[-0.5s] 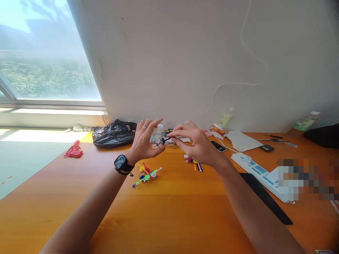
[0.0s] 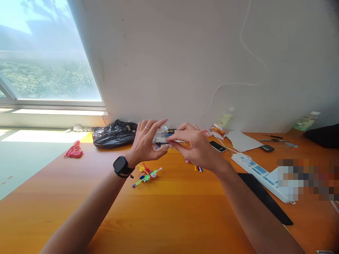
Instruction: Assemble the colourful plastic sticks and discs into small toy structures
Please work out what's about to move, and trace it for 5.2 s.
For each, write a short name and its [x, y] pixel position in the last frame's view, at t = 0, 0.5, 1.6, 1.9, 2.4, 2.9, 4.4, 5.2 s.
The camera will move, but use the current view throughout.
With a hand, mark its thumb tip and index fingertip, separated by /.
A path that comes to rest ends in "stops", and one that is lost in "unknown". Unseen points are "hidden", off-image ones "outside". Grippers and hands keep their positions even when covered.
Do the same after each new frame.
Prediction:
small clear plastic bag: [160, 137] [162, 138] [146, 128] [146, 129] [146, 129] [147, 129] [147, 128] [163, 141]
black plastic stick with disc: [159, 145] [156, 146] [143, 138] [144, 139] [144, 139] [144, 139] [144, 137] hidden
red plastic stick with disc: [147, 170] [147, 170] [147, 170] [147, 170] [147, 170] [148, 169] [175, 122] [160, 143]
left hand: [167, 145]/[168, 121] [168, 146]/[168, 120] [155, 137]/[151, 114] [155, 138]/[152, 118] [155, 138]/[152, 118] [155, 138]/[153, 118] [155, 137]/[150, 112] [169, 150]/[168, 125]
right hand: [173, 142]/[166, 144] [174, 140]/[165, 141] [155, 172]/[159, 171] [150, 183]/[155, 183] [148, 179]/[153, 181] [151, 176]/[154, 179] [180, 125]/[179, 128] [179, 145]/[177, 150]

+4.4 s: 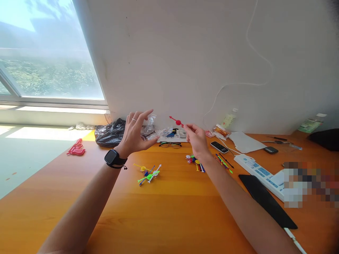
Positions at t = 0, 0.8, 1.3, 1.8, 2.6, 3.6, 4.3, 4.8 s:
small clear plastic bag: [150, 127] [166, 141] [170, 147] [165, 142] [154, 138] [158, 141] [175, 148] [177, 152]
black plastic stick with disc: [147, 136] hidden hidden hidden hidden hidden [165, 157] [165, 160]
red plastic stick with disc: [178, 122] [165, 142] [166, 149] [161, 146] hidden hidden [161, 151] [163, 154]
white plastic stick with disc: [155, 174] [155, 174] [155, 174] [155, 174] [155, 174] [160, 175] [192, 188] [195, 151]
left hand: [158, 137]/[154, 111] [172, 150]/[172, 124] [176, 155]/[179, 130] [172, 148]/[172, 124] [159, 143]/[160, 127] [164, 147]/[168, 131] [173, 158]/[184, 136] [176, 162]/[188, 137]
right hand: [184, 125]/[182, 128] [182, 145]/[180, 150] [178, 152]/[180, 160] [176, 148]/[176, 154] [153, 169]/[152, 173] [166, 172]/[162, 175] [199, 182]/[205, 187] [201, 150]/[203, 155]

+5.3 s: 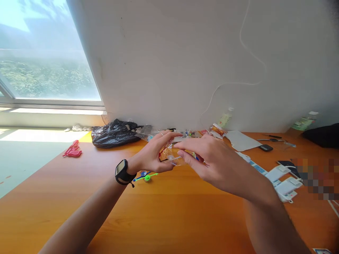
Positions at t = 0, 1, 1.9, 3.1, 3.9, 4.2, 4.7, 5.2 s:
small clear plastic bag: [171, 152] [174, 141] [169, 148] [156, 135] [164, 145] [169, 151] [172, 156] [173, 156]
black plastic stick with disc: [167, 157] [178, 152] [172, 158] [157, 144] [164, 153] [166, 160] [169, 165] [170, 166]
red plastic stick with disc: [160, 154] [173, 150] [165, 158] [154, 144] [159, 153] [161, 159] [164, 163] [165, 165]
white plastic stick with disc: [172, 159] [178, 151] [172, 156] hidden [165, 151] [169, 154] [172, 159] [174, 160]
green plastic stick with disc: [147, 178] [147, 178] [147, 178] hidden [173, 135] [181, 130] [174, 145] [171, 147]
left hand: [173, 162]/[185, 136] [167, 133]/[166, 136] [168, 140]/[177, 142] [153, 128]/[164, 135] [159, 134]/[172, 143] [163, 139]/[177, 147] [166, 141]/[181, 150] [167, 141]/[185, 153]
right hand: [184, 154]/[178, 158] [186, 129]/[181, 129] [174, 132]/[175, 136] [145, 183]/[140, 183] [178, 131]/[179, 133] [184, 123]/[184, 128] [177, 134]/[176, 135] [174, 137]/[173, 136]

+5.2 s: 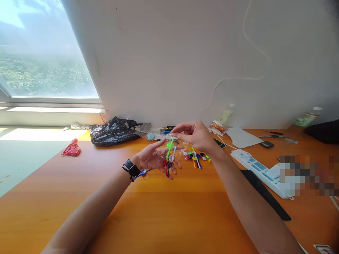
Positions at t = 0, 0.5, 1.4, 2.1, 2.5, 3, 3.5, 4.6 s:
small clear plastic bag: [173, 154] [173, 155] [165, 138] [157, 133] [157, 135] [159, 135] [158, 136] [170, 158]
black plastic stick with disc: [169, 164] [170, 165] [162, 152] [158, 145] [158, 146] [158, 146] [158, 147] [168, 168]
red plastic stick with disc: [164, 163] [164, 164] [155, 152] [152, 147] [152, 147] [152, 148] [152, 149] [160, 166]
green plastic stick with disc: [170, 145] [170, 147] [160, 146] [156, 141] [155, 142] [155, 142] [155, 143] [167, 162]
blue plastic stick with disc: [143, 172] [143, 172] [143, 172] [146, 180] [150, 187] [151, 187] hidden [174, 147]
left hand: [166, 138]/[185, 151] [166, 139]/[184, 153] [156, 128]/[174, 135] [154, 130]/[165, 130] [154, 131]/[167, 131] [154, 129]/[167, 131] [154, 129]/[167, 131] [169, 142]/[186, 152]
right hand: [173, 135]/[172, 134] [179, 139]/[181, 138] [185, 126]/[183, 137] [154, 178]/[155, 178] [158, 184]/[159, 182] [161, 181]/[162, 180] unknown

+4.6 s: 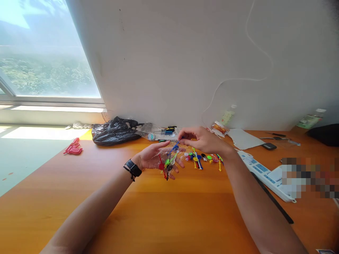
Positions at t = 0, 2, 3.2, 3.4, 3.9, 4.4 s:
small clear plastic bag: [172, 158] [157, 131] [168, 152] [170, 155] stops
black plastic stick with disc: [169, 168] [156, 147] [165, 162] [167, 165] [170, 169] [170, 167]
red plastic stick with disc: [162, 167] [148, 148] [157, 161] [159, 164] [162, 167] [162, 167]
white plastic stick with disc: [173, 162] hidden [168, 155] [170, 159] [173, 162] [173, 161]
green plastic stick with disc: [168, 162] [152, 143] [163, 157] [165, 161] [167, 164] [167, 163]
blue plastic stick with disc: [176, 147] [148, 137] [160, 151] [163, 154] [165, 157] [165, 157]
yellow plastic stick with disc: hidden [145, 169] [184, 128] [175, 141] [170, 146] [170, 149]
left hand: [171, 142]/[187, 152] [149, 120]/[167, 126] [163, 136]/[180, 143] [167, 138]/[183, 147] [169, 140]/[186, 153] [169, 140]/[184, 153]
right hand: [181, 141]/[178, 142] [149, 177]/[148, 180] [187, 128]/[187, 127] [179, 140]/[177, 141] [175, 142]/[173, 142] [178, 139]/[176, 138]

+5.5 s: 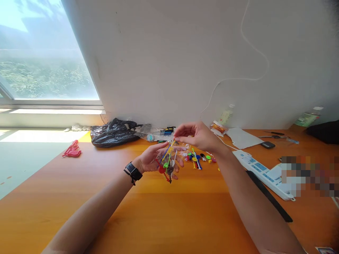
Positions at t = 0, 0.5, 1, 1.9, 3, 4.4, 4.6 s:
small clear plastic bag: [173, 157] [171, 160] [167, 150] [167, 156] [169, 181] [171, 181] [172, 178]
black plastic stick with disc: [169, 171] [171, 171] [169, 158] [173, 162] [176, 190] [177, 191] [180, 191]
red plastic stick with disc: [162, 169] [163, 171] [161, 160] [161, 162] [164, 186] [166, 187] [169, 188]
white plastic stick with disc: [173, 163] [174, 164] [170, 152] [170, 158] [173, 185] [175, 185] [177, 185]
green plastic stick with disc: [166, 166] [167, 166] [164, 156] [165, 160] [168, 187] [170, 189] [173, 188]
blue plastic stick with disc: [165, 158] [165, 159] [162, 151] [158, 158] [162, 187] [163, 191] [166, 191]
yellow plastic stick with disc: [171, 148] [169, 153] [164, 143] [159, 151] [164, 175] [167, 178] [169, 178]
left hand: [169, 142]/[187, 150] [171, 147]/[187, 152] [163, 149]/[177, 136] [172, 168]/[173, 163] [166, 166]/[165, 172] [171, 172]/[170, 171] [175, 177]/[174, 179]
right hand: [175, 140]/[175, 138] [172, 143]/[172, 142] [176, 143]/[178, 144] [179, 153]/[190, 126] [173, 170]/[172, 170] [173, 170]/[174, 171] [175, 168]/[174, 166]

